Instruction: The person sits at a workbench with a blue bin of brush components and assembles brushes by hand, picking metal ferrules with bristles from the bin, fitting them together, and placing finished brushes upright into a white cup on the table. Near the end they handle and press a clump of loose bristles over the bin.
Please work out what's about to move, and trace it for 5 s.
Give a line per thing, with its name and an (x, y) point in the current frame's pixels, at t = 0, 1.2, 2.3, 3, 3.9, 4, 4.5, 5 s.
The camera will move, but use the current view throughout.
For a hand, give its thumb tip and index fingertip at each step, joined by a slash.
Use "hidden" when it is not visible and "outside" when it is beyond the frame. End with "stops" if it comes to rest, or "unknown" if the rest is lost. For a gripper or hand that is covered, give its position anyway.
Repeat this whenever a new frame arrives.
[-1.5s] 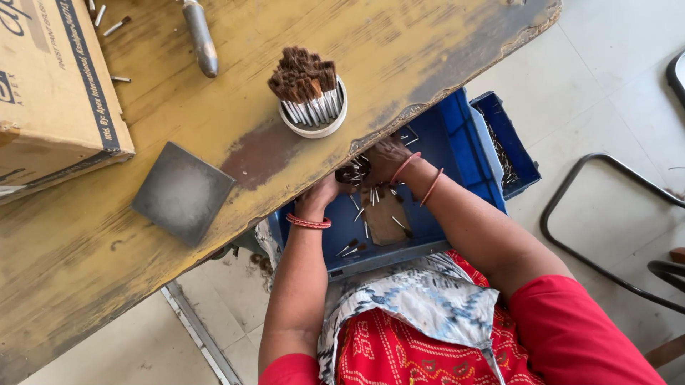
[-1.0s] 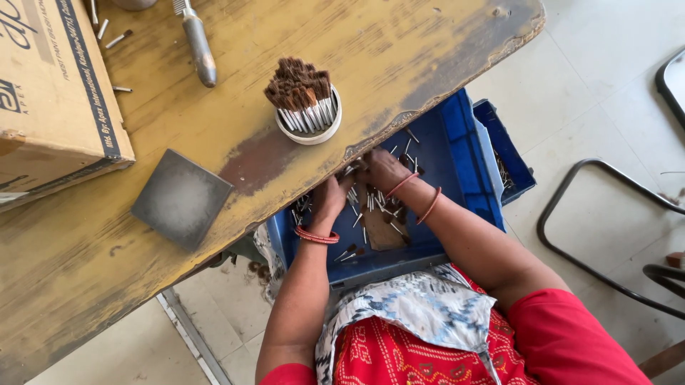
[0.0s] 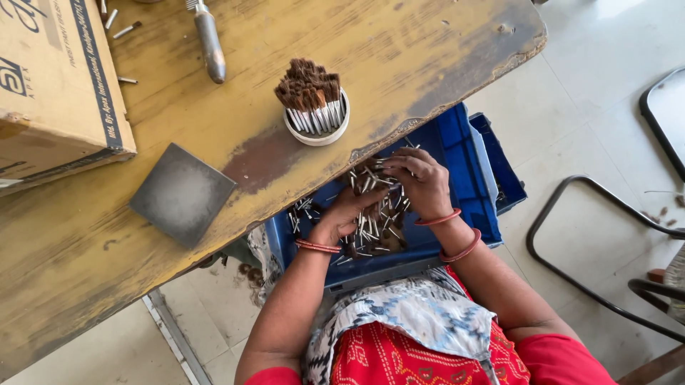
bunch of brush heads with metal ferrules: (367, 182) (365, 179) (356, 182) (354, 179) (356, 189) stops
left hand: (380, 191)/(382, 185) (376, 195)/(368, 171) (360, 176)/(365, 173) (365, 197)/(366, 179) (344, 170)/(354, 164) (359, 175)/(363, 164) (379, 205)/(376, 175) (365, 180)/(369, 170)
right hand: (389, 172)/(385, 162) (373, 189)/(371, 166) (362, 207)/(358, 186) (368, 201)/(359, 185) (374, 203)/(364, 194) (370, 206)/(361, 197) (360, 229)/(359, 166) (375, 192)/(369, 182)

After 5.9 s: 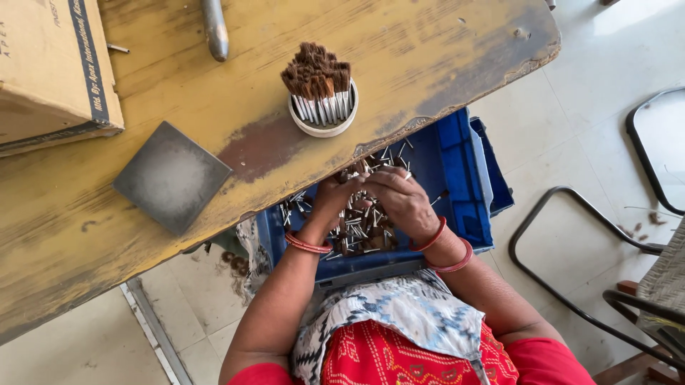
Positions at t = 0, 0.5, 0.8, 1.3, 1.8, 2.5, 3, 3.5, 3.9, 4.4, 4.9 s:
bunch of brush heads with metal ferrules: (358, 179) (352, 188) (360, 177) (367, 180) (367, 187) (361, 179) (357, 182) (356, 179) (357, 182) (362, 194) (364, 193)
left hand: (364, 177)/(361, 160) (377, 201)/(378, 174) (372, 188)/(372, 174) (376, 190)/(373, 173) (377, 180)/(382, 171) (374, 190)/(374, 171) (364, 172)/(367, 163) (369, 178)/(367, 163) (365, 178)/(364, 166) (373, 193)/(374, 169) (361, 176)/(361, 161)
right hand: (375, 195)/(361, 185) (358, 219)/(347, 169) (362, 203)/(355, 185) (369, 190)/(363, 169) (390, 190)/(381, 174) (367, 192)/(363, 168) (372, 194)/(368, 179) (365, 200)/(364, 169) (371, 191)/(366, 176) (354, 220)/(357, 169) (362, 215)/(355, 164)

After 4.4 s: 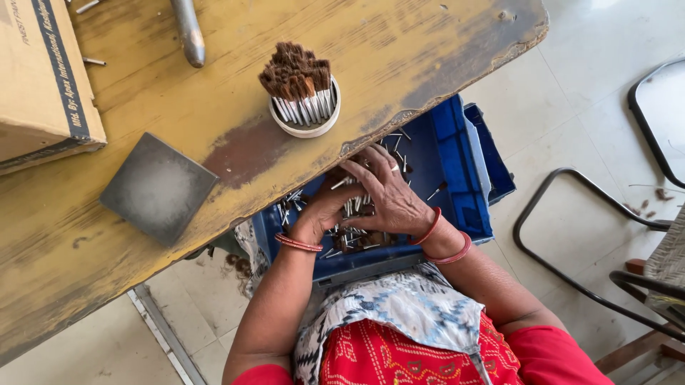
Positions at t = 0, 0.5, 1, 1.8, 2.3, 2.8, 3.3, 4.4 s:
bunch of brush heads with metal ferrules: (353, 190) (356, 189) (352, 179) (353, 175) (350, 182) (346, 182) (349, 182) (361, 175)
left hand: (365, 188)/(365, 164) (353, 171)/(352, 156) (346, 165)/(347, 157) (368, 176)/(364, 162) (372, 198)/(375, 182) (369, 194)/(371, 182) (367, 193)/(369, 171) (377, 187)/(360, 141)
right hand: (346, 217)/(345, 166) (354, 211)/(343, 161) (374, 171)/(369, 164) (378, 168)/(377, 159) (350, 218)/(343, 164) (353, 216)/(339, 166) (350, 213)/(342, 158) (377, 163)/(374, 158)

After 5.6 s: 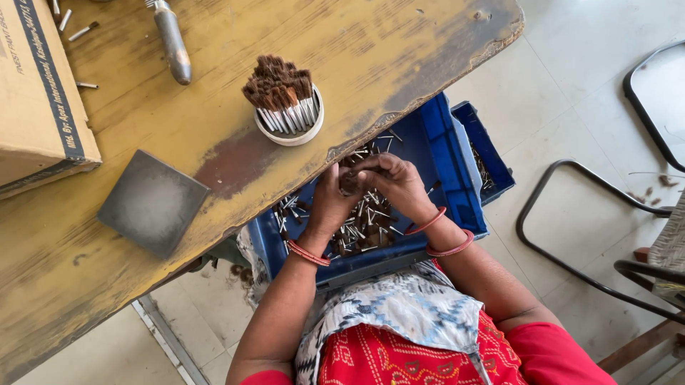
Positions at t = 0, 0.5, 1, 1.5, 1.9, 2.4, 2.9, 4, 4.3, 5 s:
bunch of brush heads with metal ferrules: (351, 180) (363, 184) (360, 185) (357, 184) (360, 179) (359, 183) (358, 181) (350, 180) (337, 183) (352, 189)
left hand: (367, 186)/(348, 153) (372, 197)/(359, 152) (374, 198)/(352, 143) (373, 198)/(348, 144) (376, 193)/(362, 154) (373, 191)/(357, 156) (376, 195)/(353, 146) (374, 192)/(363, 157) (348, 175)/(348, 165) (369, 195)/(370, 175)
right hand: (360, 178)/(356, 166) (361, 174)/(359, 168) (360, 174)/(357, 167) (358, 172)/(354, 167) (375, 157)/(372, 154) (360, 176)/(360, 166) (363, 174)/(360, 163) (373, 164)/(369, 161) (357, 195)/(353, 183) (366, 172)/(355, 178)

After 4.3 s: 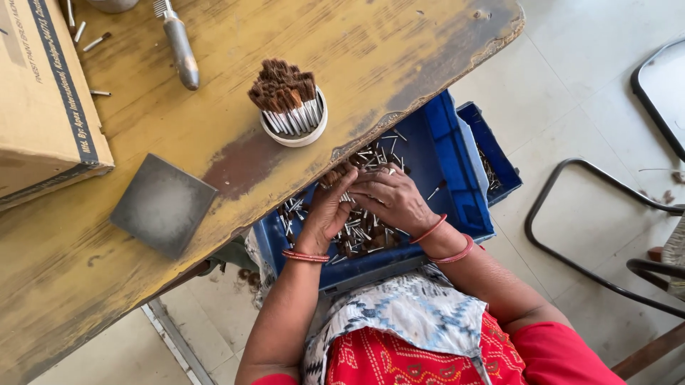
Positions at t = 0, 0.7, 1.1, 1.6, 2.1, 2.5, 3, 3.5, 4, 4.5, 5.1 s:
bunch of brush heads with metal ferrules: (341, 184) (356, 189) (346, 186) (353, 178) (369, 174) (276, 105) hidden hidden hidden hidden hidden
left hand: (352, 176)/(352, 166) (373, 195)/(374, 175) (367, 200)/(369, 180) (360, 186)/(345, 157) (351, 222)/(337, 173) (312, 140)/(208, 63) (313, 148)/(210, 78) (327, 236)/(330, 236) (322, 190)/(308, 162) (344, 193)/(323, 137) (327, 170)/(320, 163)
right hand: (361, 196)/(356, 184) (370, 173)/(359, 179) (350, 222)/(333, 174) (357, 206)/(359, 152) (355, 155)/(362, 156) (257, 114)/(257, 103) (257, 145)/(233, 58) (383, 218)/(358, 218) (373, 174)/(373, 159) (348, 188)/(326, 140) (336, 176)/(339, 155)

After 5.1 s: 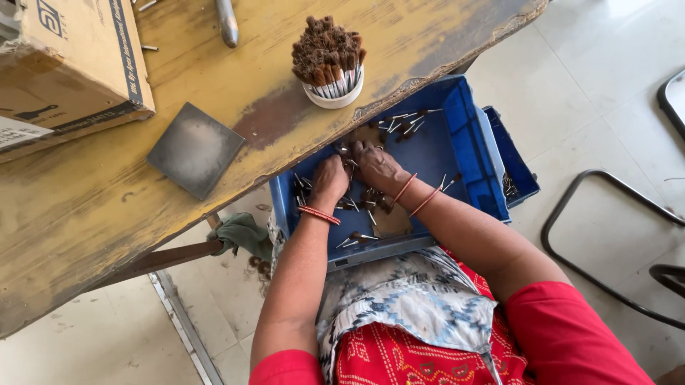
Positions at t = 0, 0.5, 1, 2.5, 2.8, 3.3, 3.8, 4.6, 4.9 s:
bunch of brush heads with metal ferrules: (348, 159) (342, 158) (378, 162) (362, 172) (372, 171) (372, 167) (387, 162) (367, 172) (373, 180)
left hand: (345, 163)/(339, 158) (353, 156)/(359, 157) (387, 179)/(383, 159) (372, 155)/(379, 154) (389, 178)/(380, 150) (377, 141)/(384, 144) (404, 178)/(405, 164) (381, 174)/(381, 164) (377, 160)/(383, 152)
right hand: (354, 168)/(358, 148) (345, 192)/(348, 165) (384, 181)/(385, 136) (372, 185)/(372, 175) (379, 187)/(373, 169) (391, 187)/(383, 175) (401, 169)/(392, 163) (383, 191)/(371, 183) (398, 178)/(384, 172)

